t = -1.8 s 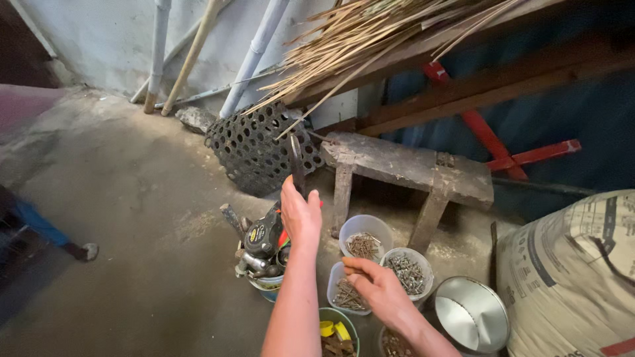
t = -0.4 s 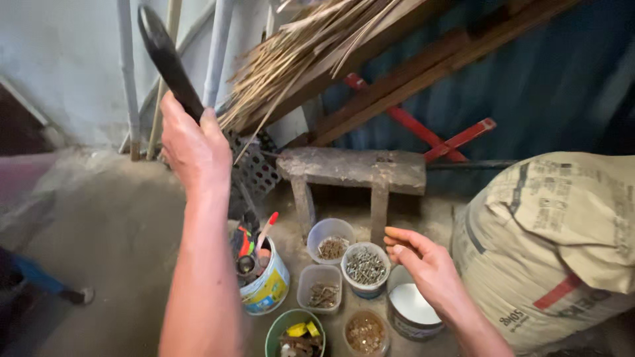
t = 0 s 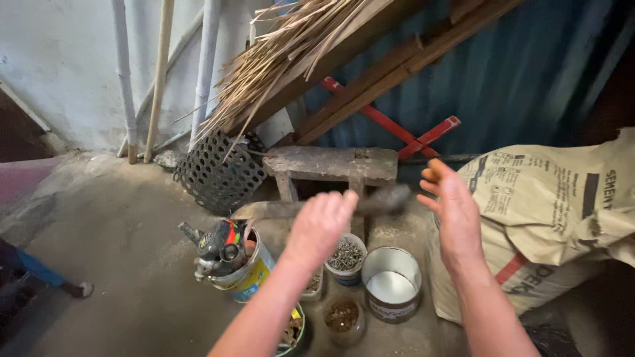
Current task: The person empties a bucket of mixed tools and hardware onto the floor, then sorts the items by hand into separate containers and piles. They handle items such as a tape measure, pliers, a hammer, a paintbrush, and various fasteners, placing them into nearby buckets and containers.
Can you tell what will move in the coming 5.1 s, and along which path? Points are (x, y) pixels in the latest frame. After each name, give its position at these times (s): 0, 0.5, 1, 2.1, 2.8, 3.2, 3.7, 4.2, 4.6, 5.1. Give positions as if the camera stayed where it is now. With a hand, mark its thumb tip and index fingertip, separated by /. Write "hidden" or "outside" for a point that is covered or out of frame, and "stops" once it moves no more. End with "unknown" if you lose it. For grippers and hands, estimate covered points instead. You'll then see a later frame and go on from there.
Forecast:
machete with black handle: (308, 208) (332, 202) (344, 178) (358, 165) stops
white paint bucket with yellow and blue label: (243, 270) (243, 270) (243, 270) (243, 270) (247, 276) (243, 272) (239, 271) (207, 317) outside outside
left hand: (340, 214)/(351, 191) (378, 238)/(396, 219) (347, 249)/(357, 223) (244, 285)/(245, 285) (232, 292)/(235, 292) (219, 279)/(221, 280) (227, 275)/(225, 273) (200, 331)/(198, 327) outside outside
right hand: (448, 178)/(434, 162) (393, 253)/(401, 238) (385, 204)/(392, 189) (278, 277)/(285, 262) (265, 275)/(262, 278) (257, 266)/(256, 271) (249, 268)/(264, 254) (224, 303)/(229, 290) outside/(222, 347) outside

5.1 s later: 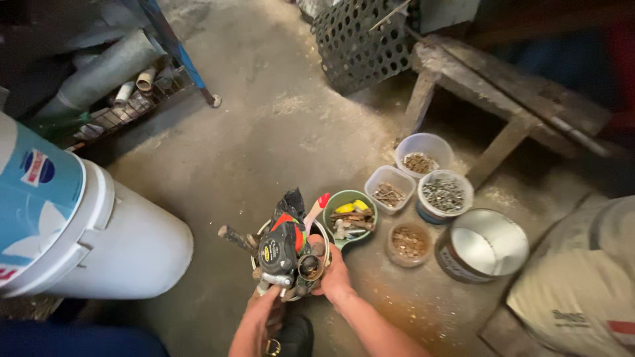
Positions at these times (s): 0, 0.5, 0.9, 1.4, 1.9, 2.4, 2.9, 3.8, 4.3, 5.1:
white paint bucket with yellow and blue label: (291, 260) (324, 292) (333, 300) (333, 300) (333, 300) (333, 300) (333, 300) (333, 300) (328, 292) (328, 285)
black tape measure: (279, 248) (279, 248) (279, 248) (328, 272) (329, 271) (329, 256) (391, 260) (445, 351) outside outside
short metal pipe coupling: (310, 266) (310, 266) (310, 266) (355, 291) (359, 300) (363, 316) (363, 316) (363, 316) (359, 305) (407, 337)
left hand: (281, 283)/(272, 283) (256, 296)/(259, 296) (243, 231)/(246, 215) (340, 283)/(324, 250) (339, 280)/(322, 251) (325, 239)/(308, 227) (371, 233)/(370, 229) (256, 243)/(272, 245) (293, 284)/(291, 251) (291, 276)/(290, 254)
right hand: (317, 260)/(321, 246) (362, 287)/(356, 268) (388, 288)/(379, 272) (345, 306)/(353, 275) (350, 309)/(355, 277) (366, 275)/(367, 255) (385, 276)/(399, 243) (452, 331)/(471, 328) (341, 303)/(361, 278) (410, 316)/(417, 319)

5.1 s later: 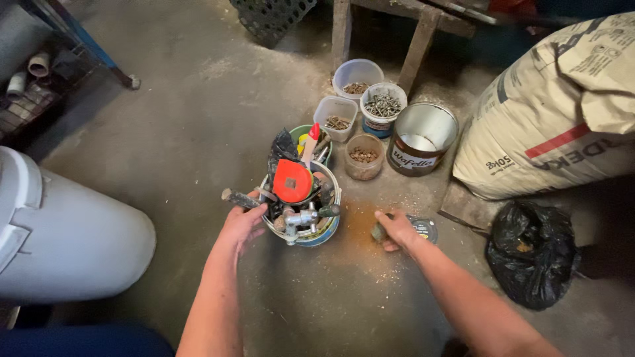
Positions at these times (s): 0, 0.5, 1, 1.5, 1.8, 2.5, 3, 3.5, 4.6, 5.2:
white paint bucket with yellow and blue label: (302, 210) (302, 210) (301, 209) (300, 210) (299, 216) (281, 223) (294, 213) (298, 213) (304, 216) (306, 216)
short metal pipe coupling: (381, 231) (384, 197) stops
red tape measure: (293, 180) (293, 180) (293, 180) (293, 180) (293, 180) (351, 204) (386, 218) (436, 210) (469, 216) (469, 216)
long steel chisel: (242, 199) (242, 199) (242, 199) (242, 199) (242, 199) (242, 199) (242, 199) (242, 199) (369, 195) (377, 198)
left hand: (265, 207)/(258, 192) (274, 214)/(271, 212) (272, 217)/(270, 212) (276, 217)/(279, 215) (272, 221)/(274, 218) (297, 213)/(284, 179) (320, 214)/(313, 187) (333, 215)/(322, 186) (347, 219)/(324, 183) (351, 223)/(324, 186)
right hand: (378, 214)/(385, 218) (338, 200)/(342, 189) (330, 215)/(335, 204) (329, 218)/(339, 198) (329, 229)/(331, 205) (370, 185)/(355, 187) (381, 211)/(380, 210) (433, 205)/(435, 211) (364, 196)/(359, 196) (375, 196)/(372, 196)

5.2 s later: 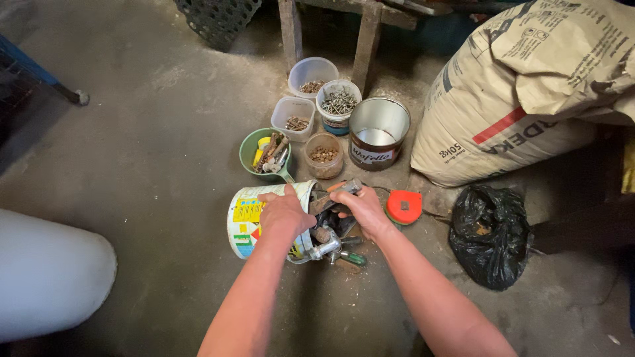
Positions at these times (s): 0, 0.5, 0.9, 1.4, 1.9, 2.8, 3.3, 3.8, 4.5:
white paint bucket with yellow and blue label: (268, 221) (272, 223) (280, 223) stops
long steel chisel: (335, 196) (344, 196) (366, 191) (395, 190) (414, 179) (419, 175) stops
crumpled black plastic scrap: (335, 218) (343, 219) (362, 216) (398, 217) (403, 206) (420, 192) stops
thick rusty metal rod: (321, 235) (321, 235) (321, 235) (321, 235) (321, 235) (321, 235) (335, 224) (341, 230) (356, 224)
chrome faucet with curved spout: (326, 248) (326, 248) (326, 248) (326, 248) (326, 248) (326, 248) (337, 251) (344, 253) (366, 229)
left hand: (313, 223)/(285, 188) (319, 227)/(289, 189) (327, 227)/(300, 192) (329, 227)/(300, 193) (328, 227)/(300, 192) (329, 230)/(300, 193) (327, 230)/(301, 195) (334, 223)/(306, 191) (327, 224)/(305, 190)
right hand: (334, 194)/(332, 194) (352, 190)/(350, 189) (384, 180)/(378, 179) (437, 184)/(429, 185) (451, 182)/(447, 184) (395, 189)/(395, 179) (328, 251)/(328, 221) (331, 240)/(335, 220) (361, 236)/(359, 222)

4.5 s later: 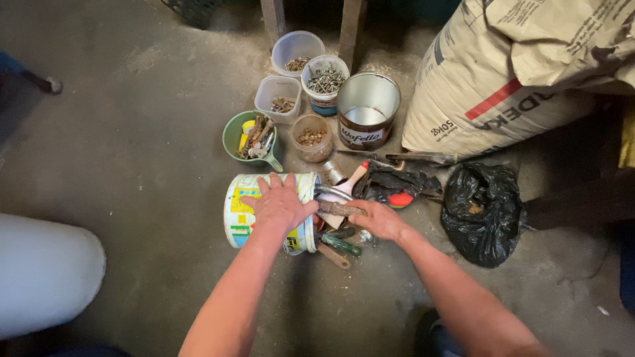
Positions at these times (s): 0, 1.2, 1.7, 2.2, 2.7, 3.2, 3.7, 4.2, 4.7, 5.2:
white paint bucket with yellow and blue label: (269, 211) (265, 217) (271, 215) (271, 216) (284, 212) (295, 212) (287, 203) (260, 214) (237, 219) (269, 209)
thick rusty metal rod: (340, 209) (349, 192) (361, 189) stops
chrome faucet with curved spout: (352, 213) (381, 177) (414, 261) stops
left hand: (314, 209)/(290, 176) (314, 197)/(292, 178) (245, 186)/(221, 193) (241, 195)/(229, 206) (243, 189)/(238, 193) (257, 183)/(257, 186) (275, 168)/(271, 175) (220, 194)/(215, 190) (203, 217)/(193, 216) (237, 189)/(229, 187)
right hand: (350, 220)/(348, 205) (382, 201)/(386, 188) (324, 216)/(325, 207) (292, 217)/(290, 212) (316, 205)/(310, 202) (332, 205)/(324, 206) (335, 198)/(318, 198) (294, 208)/(290, 205) (263, 220)/(254, 219) (315, 196)/(296, 198)

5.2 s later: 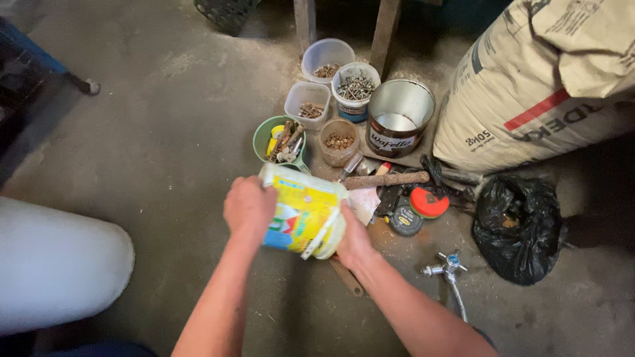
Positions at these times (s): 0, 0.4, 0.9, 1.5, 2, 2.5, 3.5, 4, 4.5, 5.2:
white paint bucket with yellow and blue label: (298, 212) (327, 202) (357, 189) (352, 184) (328, 188) (313, 188) (329, 161) (341, 147) (328, 139) (273, 150)
left hand: (269, 191)/(261, 189) (336, 185)/(333, 180) (326, 169)/(289, 156) (321, 168)/(308, 162) (292, 174)/(280, 172) (276, 173)/(265, 164) (288, 154)/(272, 136) (295, 146)/(277, 122) (275, 146)/(258, 119) (207, 171)/(202, 138)
right hand: (344, 202)/(324, 203) (383, 198)/(356, 193) (406, 193)/(378, 189) (402, 192)/(375, 189) (381, 195)/(356, 198) (363, 200)/(343, 207) (383, 178)/(359, 177) (394, 169)/(372, 161) (390, 161)/(367, 151) (338, 173)/(328, 169)

